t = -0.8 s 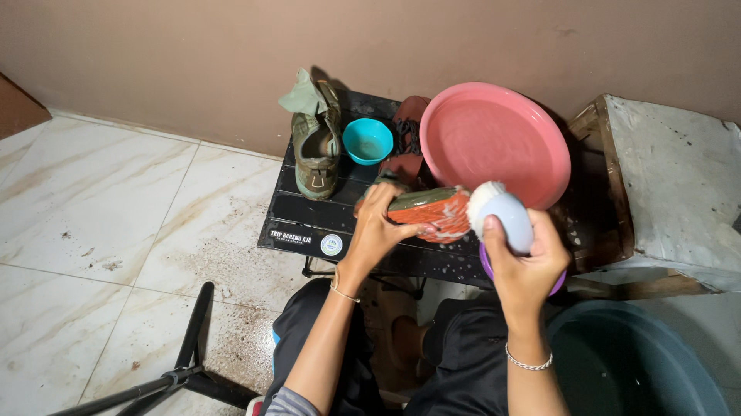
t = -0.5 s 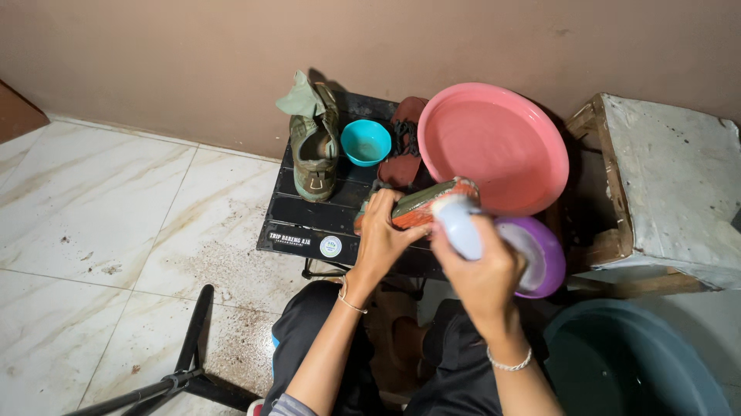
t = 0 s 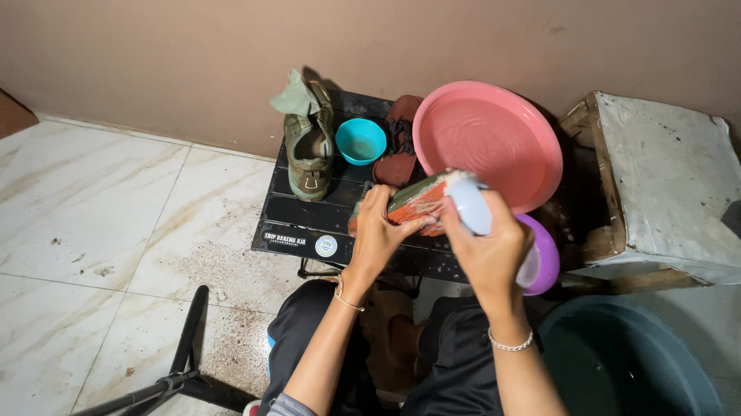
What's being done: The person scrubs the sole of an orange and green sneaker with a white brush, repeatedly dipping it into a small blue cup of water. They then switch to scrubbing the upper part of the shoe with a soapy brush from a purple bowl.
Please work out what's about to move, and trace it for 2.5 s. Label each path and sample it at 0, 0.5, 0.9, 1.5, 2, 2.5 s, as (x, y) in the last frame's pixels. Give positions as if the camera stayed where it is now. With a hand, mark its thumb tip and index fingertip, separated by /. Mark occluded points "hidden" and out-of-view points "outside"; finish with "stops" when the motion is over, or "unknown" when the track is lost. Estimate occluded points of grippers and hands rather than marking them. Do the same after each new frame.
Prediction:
green sneaker with orange sole: (417, 203) (426, 195) (420, 188) (419, 194) (415, 187) (412, 186)
white scrub brush: (468, 201) (407, 229) (409, 225) (477, 178) (456, 199) (509, 246)
left hand: (428, 222)/(400, 200) (411, 216)/(395, 198) (411, 211)/(390, 189) (410, 215)/(398, 180) (412, 210)/(399, 177) (409, 207)/(388, 173)
right hand: (449, 200)/(467, 204) (387, 233)/(406, 235) (390, 226)/(410, 233) (459, 174)/(469, 184) (441, 198)/(453, 213) (493, 244)/(504, 237)

